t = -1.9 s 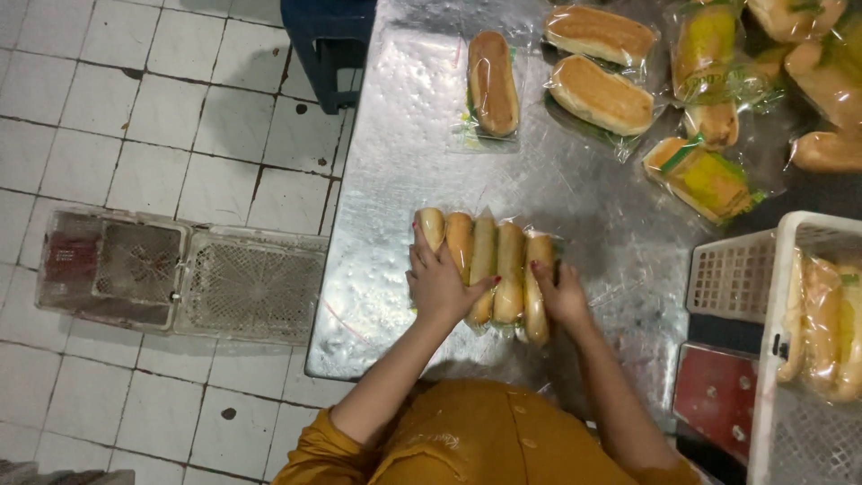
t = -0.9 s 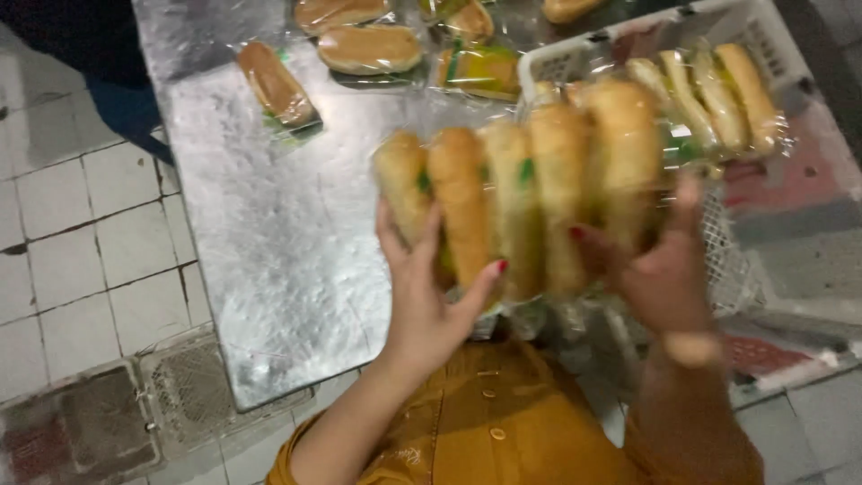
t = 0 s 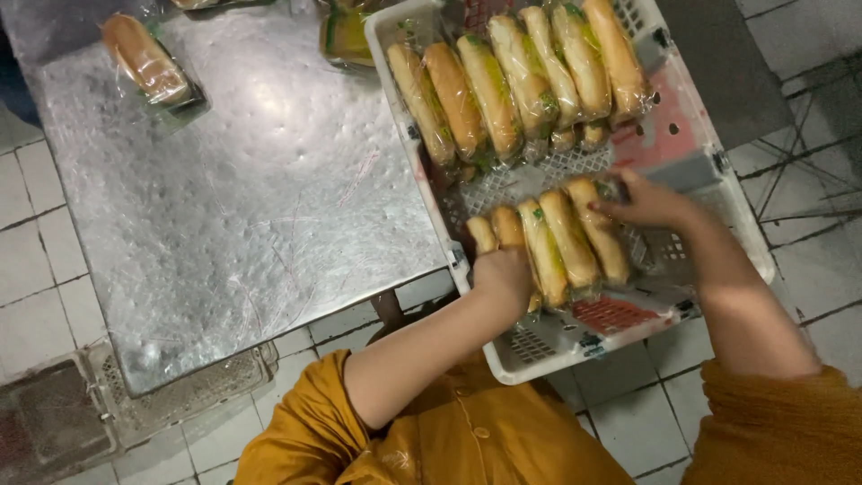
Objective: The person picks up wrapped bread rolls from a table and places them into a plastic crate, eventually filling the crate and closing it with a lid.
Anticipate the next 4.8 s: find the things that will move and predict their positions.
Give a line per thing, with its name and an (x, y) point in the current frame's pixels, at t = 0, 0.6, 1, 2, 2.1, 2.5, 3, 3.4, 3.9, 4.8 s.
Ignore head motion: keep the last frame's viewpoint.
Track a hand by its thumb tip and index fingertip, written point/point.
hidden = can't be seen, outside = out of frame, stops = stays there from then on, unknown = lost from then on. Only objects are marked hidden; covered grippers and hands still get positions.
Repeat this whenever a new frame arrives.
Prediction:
wrapped bread roll with yellow label: (345, 36) (345, 36) (335, 28) (185, 205) (176, 203) (184, 193) (178, 193) (214, 228) (243, 236) (126, 158)
wrapped bread roll: (146, 61) (146, 61) (146, 61) (178, 82) (185, 103) (167, 167) (159, 163) (203, 214) (263, 243) (203, 171)
wrapped bread roll: outside outside outside outside outside outside (262, 104) (277, 218) (312, 249) (333, 236)
left hand: (512, 277)/(515, 263) (456, 283)/(469, 256) (280, 294)/(286, 277) (147, 181)/(83, 186) (135, 185)/(109, 158) (185, 159)/(172, 168) (181, 155)/(171, 166) (242, 213)/(208, 207) (288, 248)/(266, 228) (199, 199)/(185, 157)
right hand: (591, 207)/(600, 178) (562, 184)/(555, 143) (300, 44)/outside (196, 111)/(217, 80) (223, 141)/(224, 103) (249, 20)/(250, 7) (270, 137)/(284, 92) (287, 279)/(287, 223) (288, 277)/(309, 239) (326, 278)/(338, 226)

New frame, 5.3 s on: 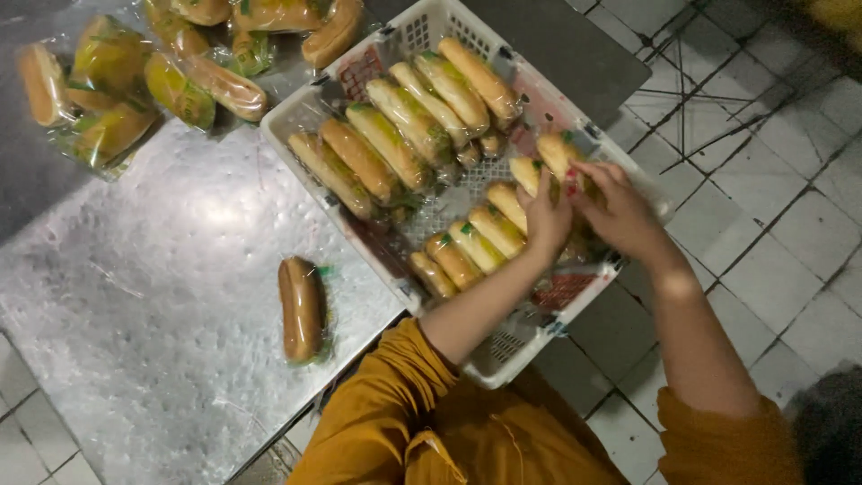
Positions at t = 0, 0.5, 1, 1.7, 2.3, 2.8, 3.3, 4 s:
wrapped bread roll with yellow label: (541, 195) (546, 203) (535, 209) (542, 215) (542, 215) (542, 215) hidden hidden
wrapped bread roll: (571, 178) (563, 180) (551, 195) (556, 198) (556, 198) (556, 198) hidden hidden
wrapped bread roll: (302, 310) (302, 310) (302, 310) (302, 310) (300, 312) (310, 304) (215, 310) (171, 345)
wrapped bread roll with yellow label: (179, 90) (179, 90) (179, 90) (179, 90) (179, 90) (179, 90) (171, 96) (247, 270)
wrapped bread roll: (226, 86) (226, 86) (226, 86) (226, 86) (226, 86) (226, 86) (216, 82) (265, 237)
left hand: (570, 190)/(548, 172) (539, 266)/(533, 229) (530, 286)/(527, 247) (354, 319)/(357, 292) (274, 334)/(270, 312) (305, 319)/(285, 302) (196, 320)/(170, 309) (157, 344)/(113, 340)
right hand: (572, 198)/(574, 162) (547, 211)/(560, 150) (538, 224)/(523, 175) (464, 310)/(452, 281) (507, 240)/(524, 210) (304, 307)/(313, 292) (171, 100)/(190, 58) (264, 274)/(241, 241)

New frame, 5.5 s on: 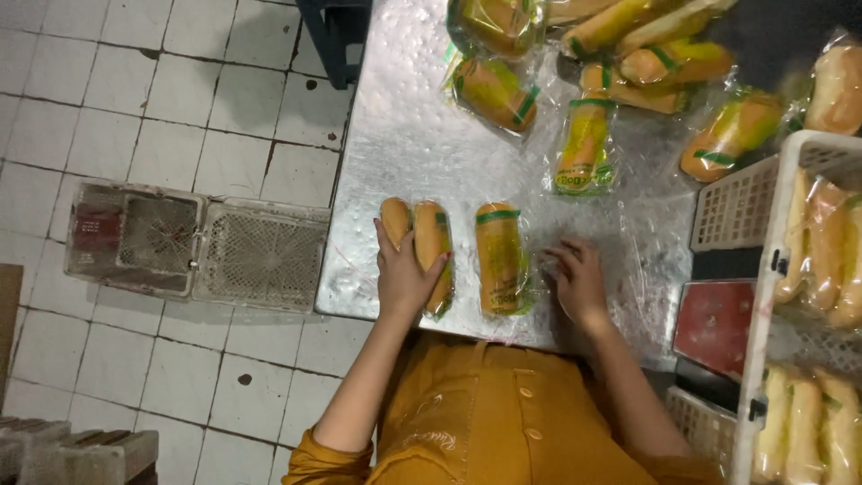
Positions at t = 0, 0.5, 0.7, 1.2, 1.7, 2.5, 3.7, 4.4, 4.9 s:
wrapped bread roll: (397, 242) (400, 241) (379, 237) (381, 237) (403, 241) (402, 235) (402, 212) (397, 222) (401, 220)
wrapped bread roll with yellow label: (432, 256) (439, 255) (415, 248) (418, 244) (436, 249) (436, 246) (432, 226) (430, 237) (432, 236)
wrapped bread roll: (500, 259) (507, 241) (447, 251) (449, 248) (463, 260) (464, 257) (459, 236) stops
wrapped bread roll with yellow label: (494, 93) (494, 93) (494, 93) (493, 103) (492, 251) (490, 241) stops
wrapped bread roll with yellow label: (583, 145) (583, 145) (583, 145) (583, 145) (583, 145) (570, 175) (517, 238) stops
wrapped bread roll: (633, 89) (633, 89) (633, 89) (633, 89) (633, 89) (633, 89) (608, 111) (560, 219) hidden
left hand: (449, 259)/(414, 235) (447, 252)/(419, 231) (447, 255)/(397, 224) (448, 255)/(396, 225) (469, 263)/(418, 230) (478, 266)/(418, 225) (466, 240)/(416, 206) (433, 223)/(385, 188) (431, 231)/(384, 199)
right hand: (559, 268)/(545, 250) (476, 284)/(517, 242) (465, 261)/(459, 239) (496, 162)/(515, 115) (482, 243)/(508, 218) (554, 208)/(580, 194) (600, 126)/(632, 90) (583, 222)/(588, 201) (673, 27)/outside

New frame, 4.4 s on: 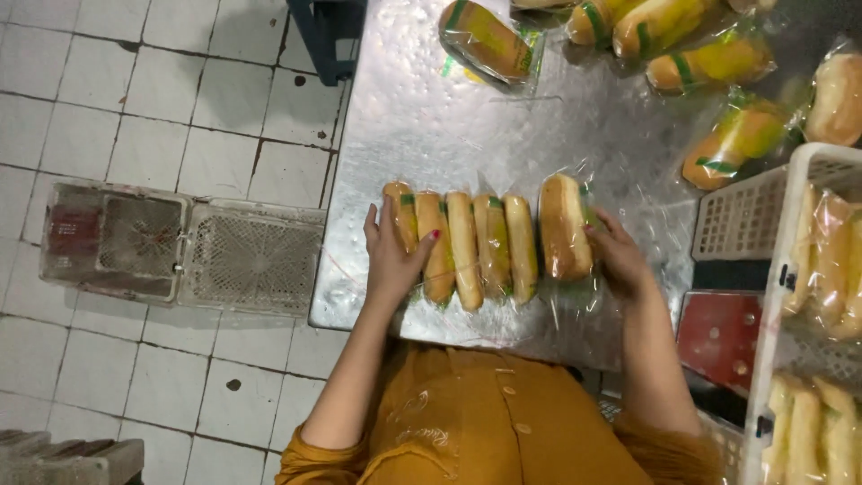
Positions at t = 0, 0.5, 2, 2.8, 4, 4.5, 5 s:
wrapped bread roll: (400, 232) (403, 229) (566, 255) (783, 436) (770, 438) stops
wrapped bread roll with yellow label: (434, 247) (436, 246) (627, 295) (853, 479) (836, 463) stops
wrapped bread roll: (463, 249) (463, 249) (674, 316) outside outside stops
wrapped bread roll with yellow label: (492, 245) (492, 245) (686, 321) outside hidden hidden hidden
wrapped bread roll with yellow label: (521, 247) (521, 247) (714, 324) outside outside stops
wrapped bread roll: (566, 226) hidden (803, 325) outside outside stops
wrapped bread roll with yellow label: (485, 40) (485, 40) (554, 217) (773, 414) (762, 433) stops
wrapped bread roll with yellow label: (602, 16) (602, 16) (602, 16) (602, 16) (602, 16) (602, 16) outside
left hand: (438, 233)/(387, 196) (435, 241)/(385, 207) (611, 293)/(536, 197) (811, 479)/(736, 386) (722, 447)/(756, 428) (557, 332)/(581, 310) (589, 21)/outside
right hand: (588, 229)/(592, 207) (685, 34)/(723, 4) (685, 386)/(774, 349) outside outside (754, 336)/(780, 297) outside

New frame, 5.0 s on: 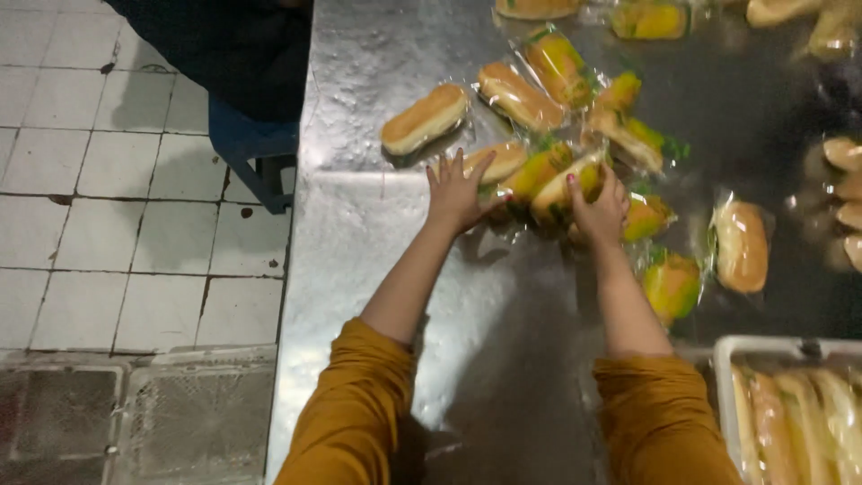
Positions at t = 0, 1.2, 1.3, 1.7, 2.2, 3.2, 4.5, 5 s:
wrapped bread roll with yellow label: (568, 189) outside outside outside outside outside stops
wrapped bread roll with yellow label: (531, 176) (531, 453) (531, 453) (531, 453) (531, 453) (531, 453) outside outside
wrapped bread roll with yellow label: hidden (575, 322) (575, 322) (575, 322) (575, 322) (575, 322) (539, 291) (609, 457)
right hand: (570, 178)/(602, 164) outside outside outside outside outside outside outside/(810, 483)

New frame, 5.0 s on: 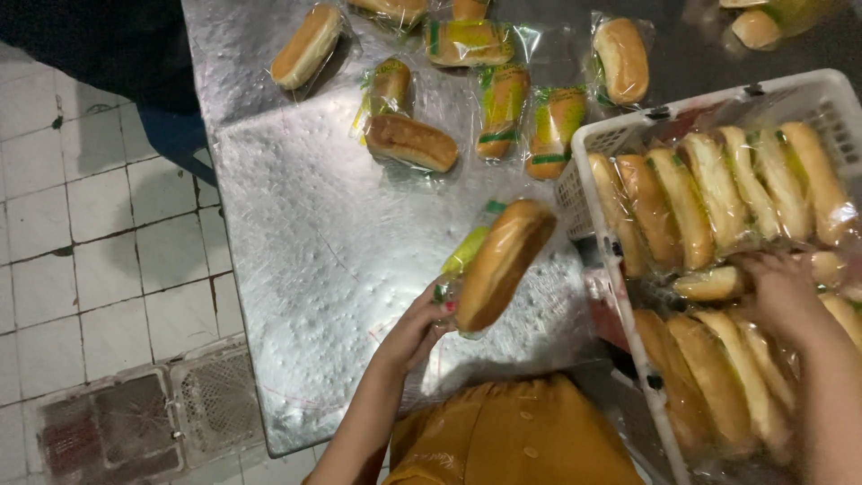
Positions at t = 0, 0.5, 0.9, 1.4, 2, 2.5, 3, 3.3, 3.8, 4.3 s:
wrapped bread roll: (711, 381) (711, 381) (711, 381) (668, 408) (583, 460) (509, 417) hidden hidden hidden hidden
wrapped bread roll with yellow label: (745, 375) (745, 375) (745, 375) (703, 390) (600, 430) (505, 392) hidden hidden hidden hidden
wrapped bread roll: (780, 372) (780, 372) (780, 372) (729, 374) (609, 405) (497, 372) hidden hidden hidden hidden
wrapped bread roll with yellow label: (814, 369) (814, 369) (814, 369) (763, 363) (619, 387) (491, 352) hidden hidden hidden hidden
wrapped bread roll: (849, 347) (849, 347) (849, 347) (789, 335) (616, 357) (479, 329) hidden hidden hidden hidden
wrapped bread roll with yellow label: (669, 381) (669, 381) (669, 381) (637, 426) outside (514, 448) hidden hidden hidden hidden
wrapped bread roll with yellow label: outside outside outside (821, 322) (637, 331) (467, 308) hidden hidden hidden hidden
wrapped bread roll with yellow label: (734, 280) (783, 261) (783, 261) (706, 270) (516, 349) (411, 365) hidden hidden hidden hidden
wrapped bread roll with yellow label: (501, 264) (706, 287) (701, 277) (621, 317) (489, 420) (428, 430) hidden hidden hidden hidden
white plastic crate: (734, 290) (734, 290) (707, 290) (645, 300) (500, 356) (422, 362) (422, 362) (422, 352) (412, 337) (431, 315)
white mesh crate lid: hidden hidden hidden hidden (824, 351) (546, 274) (411, 322) (417, 309) (409, 301) (421, 280)
left hand: (459, 308)/(468, 273) (664, 313)/(707, 282) (651, 330)/(647, 290) (607, 443)/(597, 408) outside/(501, 484) (409, 479)/(403, 459) (235, 425)/(191, 431) (260, 436)/(237, 418) (215, 366)/(217, 361) (252, 322)/(258, 323)
right hand: (738, 301)/(728, 255) outside outside outside outside (571, 386)/(600, 402) (449, 447)/(436, 432) (596, 305)/(617, 260) (575, 273)/(585, 255) (589, 228)/(592, 229)

